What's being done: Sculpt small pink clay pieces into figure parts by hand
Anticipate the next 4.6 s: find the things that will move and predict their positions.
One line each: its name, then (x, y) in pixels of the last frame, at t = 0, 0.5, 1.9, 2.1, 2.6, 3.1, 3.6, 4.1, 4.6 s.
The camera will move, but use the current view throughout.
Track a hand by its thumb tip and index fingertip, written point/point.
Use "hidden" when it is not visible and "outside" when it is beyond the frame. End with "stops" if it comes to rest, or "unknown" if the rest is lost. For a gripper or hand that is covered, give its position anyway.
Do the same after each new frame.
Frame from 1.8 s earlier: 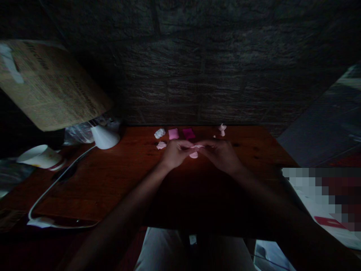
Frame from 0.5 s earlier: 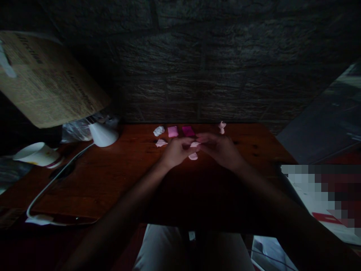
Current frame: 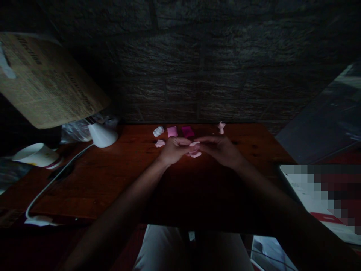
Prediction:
light pink clay piece: (195, 144) (196, 144) (203, 135) (201, 135) (201, 137) (199, 138) (196, 136) (199, 136) (195, 143)
light pink clay piece: (196, 154) (197, 156) (204, 149) (204, 148) (201, 146) (199, 147) (196, 146) (196, 142) (193, 138)
left hand: (199, 148)/(196, 148) (201, 150)/(198, 152) (207, 155)/(206, 148) (206, 149)/(205, 148) (206, 149)/(203, 147) (202, 145)/(202, 146) (199, 140)/(201, 142) (201, 146)/(199, 142) (197, 143)/(196, 141)
right hand: (196, 146)/(192, 144) (195, 148)/(191, 143) (200, 137)/(196, 136) (198, 139)/(195, 137) (198, 138)/(194, 137) (197, 137)/(193, 136) (198, 137)/(192, 136) (200, 136)/(196, 134) (197, 140)/(191, 136)

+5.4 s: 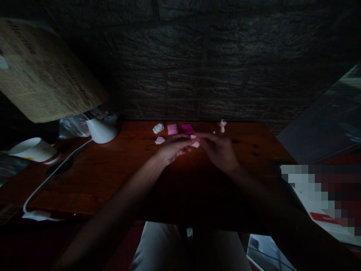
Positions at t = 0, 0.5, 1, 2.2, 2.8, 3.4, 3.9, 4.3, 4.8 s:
light pink clay piece: (195, 143) (193, 139) (196, 134) (196, 133) (197, 137) (196, 140) (199, 141) (196, 141) (200, 134)
left hand: (196, 141)/(195, 138) (193, 131)/(193, 134) (196, 133)/(193, 133) (198, 137)/(197, 136) (193, 130)/(192, 136) (192, 138)/(195, 136) (193, 140)/(201, 136) (191, 139)/(197, 136) (200, 136)/(198, 135)
right hand: (198, 139)/(191, 135) (196, 139)/(191, 136) (200, 131)/(199, 139) (199, 134)/(197, 135) (201, 135)/(201, 136) (198, 137)/(199, 140) (199, 134)/(202, 140) (198, 136)/(202, 146) (199, 131)/(204, 143)

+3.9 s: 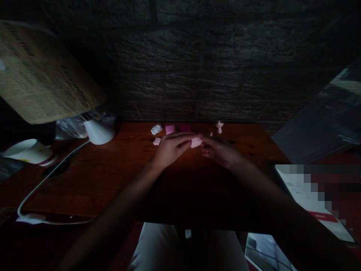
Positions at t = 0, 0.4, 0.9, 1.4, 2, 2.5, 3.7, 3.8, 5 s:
light pink clay piece: (196, 142) (194, 141) (197, 135) (199, 135) (196, 137) (195, 136) (195, 135) (196, 134) (194, 130)
left hand: (191, 141)/(199, 137) (189, 139)/(195, 137) (197, 137)/(196, 136) (198, 139)/(195, 133) (195, 136)/(193, 134) (195, 136)/(196, 135) (200, 140)/(198, 142) (199, 136)/(200, 138) (193, 131)/(192, 132)
right hand: (196, 135)/(199, 141) (196, 137)/(199, 147) (196, 132)/(202, 144) (201, 129)/(204, 141) (199, 132)/(202, 140) (192, 139)/(190, 142) (197, 133)/(198, 141) (195, 135)/(197, 140) (197, 135)/(196, 135)

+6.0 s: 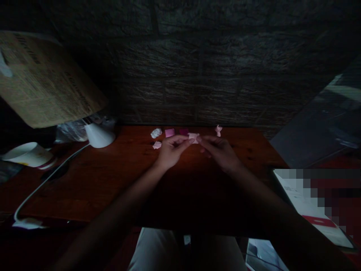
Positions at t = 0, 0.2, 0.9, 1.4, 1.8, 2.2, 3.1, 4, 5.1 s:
left hand: (193, 140)/(193, 141) (197, 142)/(195, 141) (196, 141)/(195, 142) (192, 137)/(189, 130) (198, 145)/(195, 133) (199, 148)/(193, 127) (197, 146)/(194, 134) (197, 145)/(196, 133) (197, 145)/(191, 132)
right hand: (197, 138)/(193, 143) (195, 139)/(195, 143) (197, 137)/(199, 147) (195, 140)/(195, 144) (194, 144)/(192, 146) (200, 136)/(195, 140) (195, 141)/(193, 136) stops

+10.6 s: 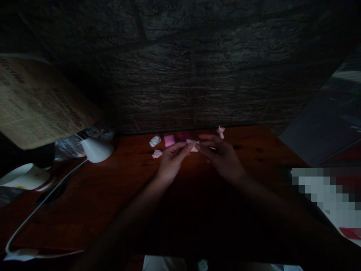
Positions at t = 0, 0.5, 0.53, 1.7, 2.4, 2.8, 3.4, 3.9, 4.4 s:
left hand: (193, 146)/(192, 146) (194, 145)/(194, 144) (194, 145)/(194, 144) (199, 151)/(196, 150) (193, 143)/(195, 143) (193, 143)/(194, 142) (193, 143)/(194, 143) (196, 147)/(197, 147) (196, 147)/(196, 150)
right hand: (193, 147)/(196, 139) (197, 145)/(200, 138) (197, 145)/(200, 138) (199, 142)/(202, 137) (195, 146)/(200, 137) (196, 143)/(201, 144) (194, 147)/(194, 148) stops

